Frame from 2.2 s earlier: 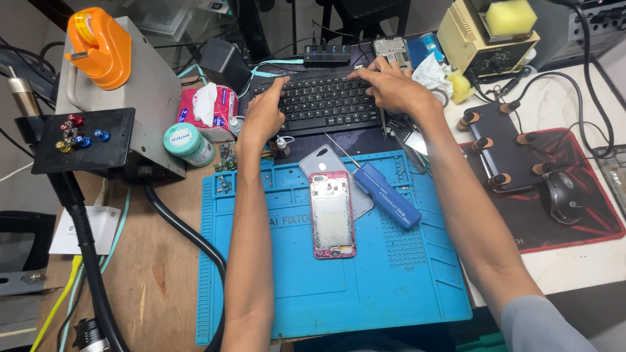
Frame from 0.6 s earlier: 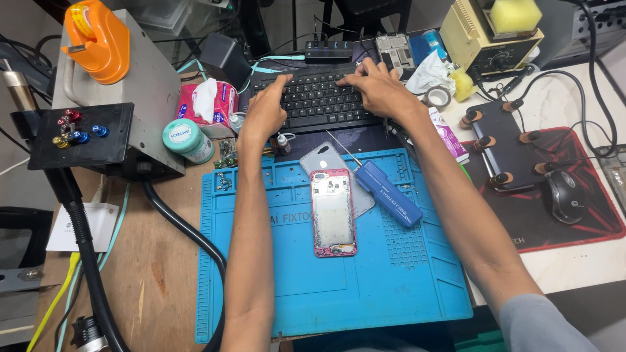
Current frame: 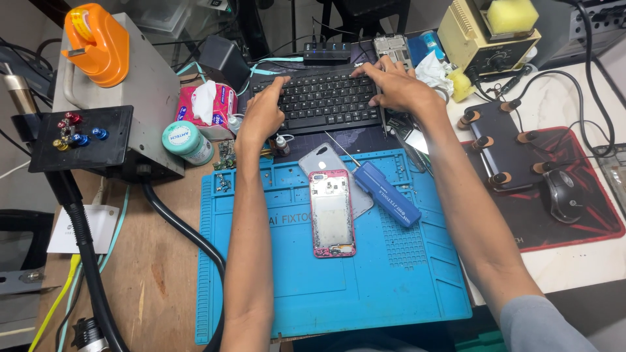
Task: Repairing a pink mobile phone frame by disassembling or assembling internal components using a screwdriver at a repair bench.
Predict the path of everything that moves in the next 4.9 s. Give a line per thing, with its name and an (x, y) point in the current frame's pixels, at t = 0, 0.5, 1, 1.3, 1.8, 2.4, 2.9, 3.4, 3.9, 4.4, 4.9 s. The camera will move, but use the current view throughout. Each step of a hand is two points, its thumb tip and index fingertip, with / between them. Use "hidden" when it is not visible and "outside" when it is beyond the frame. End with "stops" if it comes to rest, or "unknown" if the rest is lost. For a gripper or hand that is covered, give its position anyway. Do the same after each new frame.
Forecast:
left hand: (266, 114)/(287, 78) (267, 113)/(287, 79) (267, 113)/(289, 79) (268, 112)/(289, 80) (267, 112)/(289, 79) (267, 115)/(289, 79) (269, 116)/(288, 80) (270, 114)/(284, 80) (269, 113)/(285, 84) (268, 112)/(287, 81) (274, 114)/(303, 85)
right hand: (376, 103)/(355, 79) (364, 94)/(353, 81) (374, 79)/(351, 76) (371, 80)/(351, 76) (365, 88)/(354, 80) (376, 84)/(346, 82) (370, 82)/(343, 82) (372, 80)/(346, 80) (373, 82)/(347, 80) (370, 80)/(346, 81) (369, 91)/(334, 86)

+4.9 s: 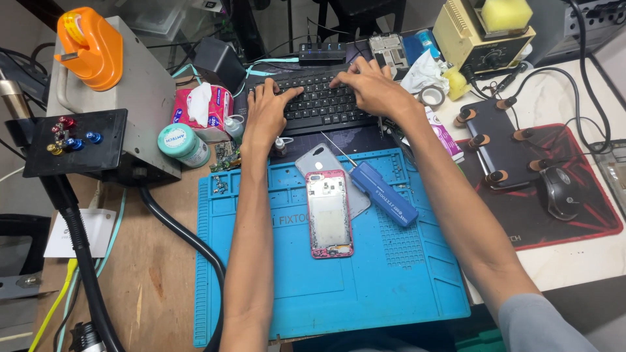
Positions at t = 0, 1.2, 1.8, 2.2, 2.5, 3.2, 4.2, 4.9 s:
left hand: (270, 115)/(299, 86) (267, 115)/(290, 80) (267, 116)/(288, 81) (265, 115)/(288, 82) (266, 115)/(287, 81) (265, 114)/(287, 81) (267, 113)/(282, 84) (268, 113)/(284, 90)
right hand: (365, 90)/(330, 86) (369, 105)/(349, 83) (367, 92)/(345, 80) (372, 92)/(344, 80) (370, 92)/(340, 80) (364, 97)/(330, 91) (371, 81)/(344, 77) (367, 80)/(349, 80)

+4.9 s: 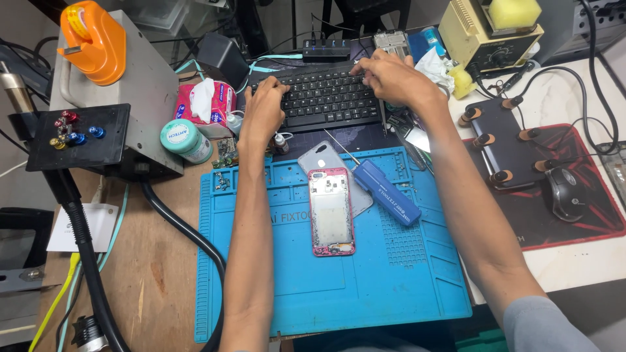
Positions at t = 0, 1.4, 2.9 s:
left hand: (270, 110)/(287, 86) (269, 112)/(288, 85) (268, 101)/(292, 71)

